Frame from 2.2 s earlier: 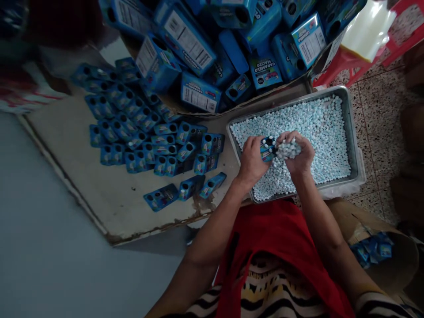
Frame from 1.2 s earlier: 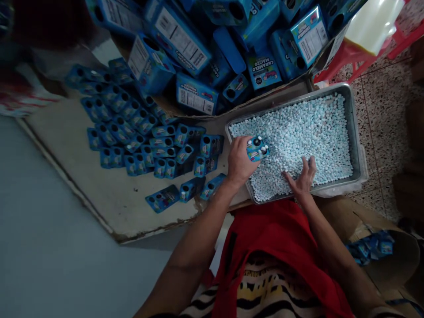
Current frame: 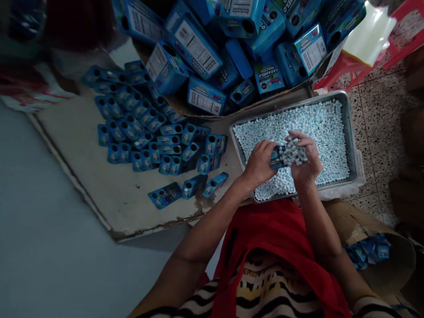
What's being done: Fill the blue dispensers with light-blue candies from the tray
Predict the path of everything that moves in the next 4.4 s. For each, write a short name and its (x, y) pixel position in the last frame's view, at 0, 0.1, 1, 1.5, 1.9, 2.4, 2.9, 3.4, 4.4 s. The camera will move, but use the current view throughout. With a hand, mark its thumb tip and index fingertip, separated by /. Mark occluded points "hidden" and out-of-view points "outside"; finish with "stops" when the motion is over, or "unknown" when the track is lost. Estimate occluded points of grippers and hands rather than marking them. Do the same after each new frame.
blue candy dispenser: (277, 153) (277, 153) (267, 144) (266, 149) (250, 153) (243, 166) (249, 165) (249, 154) (259, 153)
blue candy dispenser: (278, 163) (279, 163) (270, 156) (268, 158) (258, 163) (255, 173) (272, 176) (264, 180) (264, 180)
handful of light-blue candies: (293, 153) (292, 150) (298, 145) hidden hidden hidden hidden hidden (302, 145)
left hand: (274, 164)/(280, 148) (274, 166)/(280, 149) (266, 159)/(268, 139) (267, 160)/(269, 142) (259, 167)/(251, 147) (259, 183)/(238, 160) (262, 172)/(254, 157) (256, 158)/(256, 147) (260, 155)/(267, 146)
right hand: (307, 145)/(297, 147) (304, 142)/(295, 145) (318, 135)/(307, 134) (280, 150)/(267, 154) (273, 166)/(272, 154) (254, 176)/(256, 163) (268, 183)/(284, 179) (269, 132)/(274, 128) (304, 134)/(306, 140)

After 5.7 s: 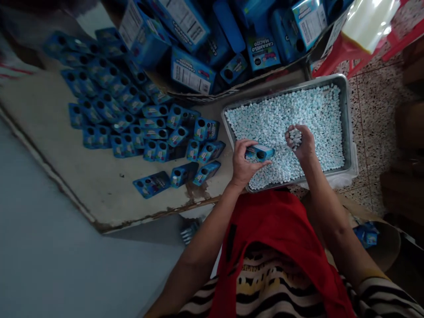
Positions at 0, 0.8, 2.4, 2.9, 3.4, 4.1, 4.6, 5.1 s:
blue candy dispenser: (211, 151) (211, 151) (211, 151) (188, 122) hidden hidden hidden hidden
blue candy dispenser: (259, 154) (262, 147) (199, 168) (187, 163) hidden hidden hidden hidden
blue candy dispenser: (184, 174) (184, 174) (182, 173) (166, 166) hidden hidden hidden hidden
blue candy dispenser: (207, 172) (207, 172) (215, 149) (203, 147) hidden hidden hidden hidden
blue candy dispenser: hidden hidden hidden hidden hidden (200, 48) (234, 109) (259, 127)
blue candy dispenser: hidden hidden hidden hidden hidden (247, 85) (274, 133) (271, 127)
left hand: (268, 157)/(256, 143) (267, 150)/(261, 141) (209, 171)/(205, 167) (195, 164)/(186, 164) (150, 88)/(143, 86) (187, 65)/(182, 52) (237, 125)/(226, 122) (255, 145)/(258, 145)
right hand: (297, 120)/(291, 129) (303, 113)/(297, 130) (200, 165)/(216, 133) (185, 153)/(193, 133) (225, 55)/(238, 55) (242, 98)/(254, 73) (271, 135)/(282, 131) (256, 131)/(278, 126)

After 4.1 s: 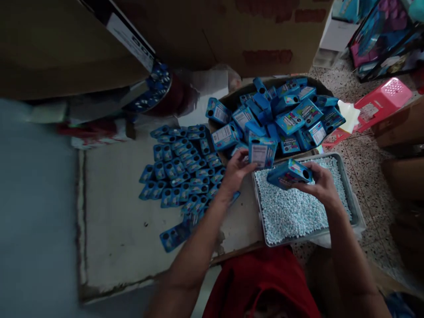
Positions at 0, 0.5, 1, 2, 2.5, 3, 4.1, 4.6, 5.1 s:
blue candy dispenser: (262, 152) (269, 176) (285, 189) (269, 177) (276, 184) (288, 191) (279, 188) (287, 186) (288, 190)
blue candy dispenser: (290, 174) (298, 195) (294, 189) (270, 187) (276, 192) (290, 199) (281, 196) (294, 192) (289, 199)
left hand: (256, 162)/(249, 152) (272, 189)/(261, 185) (283, 203)/(284, 202) (275, 192)/(270, 175) (280, 197)/(277, 182) (295, 207)/(286, 187) (288, 204)/(279, 186) (299, 194)/(284, 183) (293, 202)/(289, 185)
right hand: (289, 182)/(293, 167) (296, 197)/(304, 193) (285, 193)/(297, 187) (298, 167)/(295, 163) (309, 180)/(306, 174) (316, 184)/(301, 178) (319, 203)/(317, 196) (310, 193)/(309, 189) (323, 189)/(315, 190)

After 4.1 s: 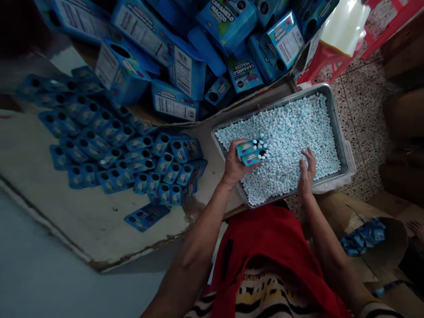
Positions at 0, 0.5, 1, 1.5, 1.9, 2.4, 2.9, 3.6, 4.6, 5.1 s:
blue candy dispenser: (248, 148) (261, 146) (259, 150) (256, 149) (251, 147) (251, 142) (247, 144) (254, 150) (246, 154) (247, 146)
blue candy dispenser: (252, 157) (271, 153) (262, 161) (260, 159) (261, 153) (260, 152) (252, 155) (259, 160) (251, 165) (251, 165)
handful of light-blue candies: hidden hidden (284, 150) hidden hidden hidden (274, 141) hidden (285, 137) (268, 127)
left hand: (262, 166)/(248, 145) (277, 152)/(255, 141) (268, 163)/(260, 142) (271, 164)/(257, 142) (269, 153)/(247, 142) (270, 151)/(249, 137) (260, 159)/(245, 138) (263, 166)/(250, 141) (251, 158)/(246, 146) (253, 148)/(246, 137)
right hand: (301, 159)/(300, 152) (293, 149)/(292, 144) (300, 140)/(288, 143) (302, 149)/(279, 138) (286, 150)/(294, 140) (283, 140)/(283, 136) (284, 127)/(272, 136) (288, 122)/(282, 122) (288, 122)/(286, 130) (277, 98)/(268, 122)

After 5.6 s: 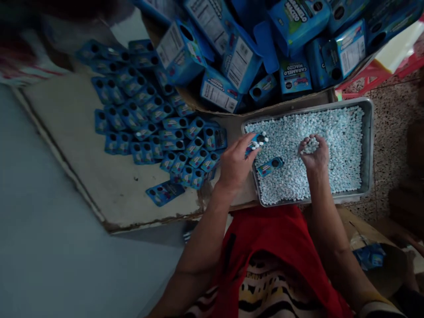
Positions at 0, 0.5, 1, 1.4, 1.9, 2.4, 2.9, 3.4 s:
blue candy dispenser: (256, 143) (235, 150) (232, 153) stops
blue candy dispenser: (270, 166) (270, 166) (274, 170) (260, 176) (235, 185) (215, 181) stops
blue candy dispenser: (241, 62) (241, 62) (241, 62) (241, 62) (241, 62) (241, 62) (248, 52) (199, 99)
blue candy dispenser: (299, 18) (299, 18) (299, 18) (299, 18) (299, 18) (299, 18) (302, 5) (265, 70)
handful of light-blue candies: (310, 145) (315, 159) hidden hidden hidden hidden hidden hidden
left hand: (258, 149)/(255, 135) (241, 158)/(230, 146) (272, 171)/(275, 162) (257, 178)/(258, 170) (236, 187)/(228, 182) (208, 200)/(203, 197) (268, 70)/(238, 5) (153, 62)/(188, 64)
right hand: (313, 131)/(313, 138) (319, 141)/(320, 154) (291, 150)/(288, 169) (313, 143)/(307, 154) (304, 145)/(309, 134) (309, 122)/(314, 107) (307, 56)/(308, 2) (256, 48)/(254, 55)

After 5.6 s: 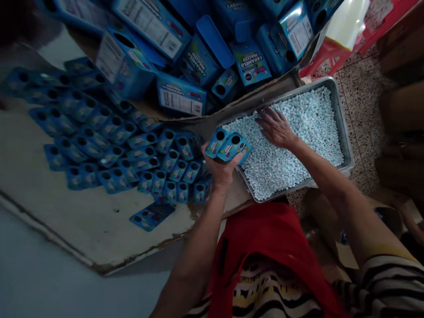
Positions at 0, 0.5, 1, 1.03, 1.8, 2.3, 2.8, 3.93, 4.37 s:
blue candy dispenser: (217, 143) (240, 136) (265, 137) (264, 138) (269, 150) (246, 137) (271, 142) (267, 147) (264, 152)
blue candy dispenser: (234, 148) (256, 137) (279, 144) (277, 145) (275, 158) (258, 142) (284, 144) (274, 157) (270, 160)
handful of light-blue candies: hidden hidden (304, 143) (304, 143) (286, 142) hidden hidden (301, 137) hidden
left hand: (243, 152)/(217, 141) (257, 140)/(237, 134) (277, 153)/(263, 132) (275, 154)/(262, 133) (272, 165)/(270, 142) (262, 151)/(246, 130) (288, 149)/(266, 136) (272, 163)/(265, 142) (269, 164)/(265, 145)
right hand: (261, 132)/(255, 123) (292, 145)/(289, 134) unknown

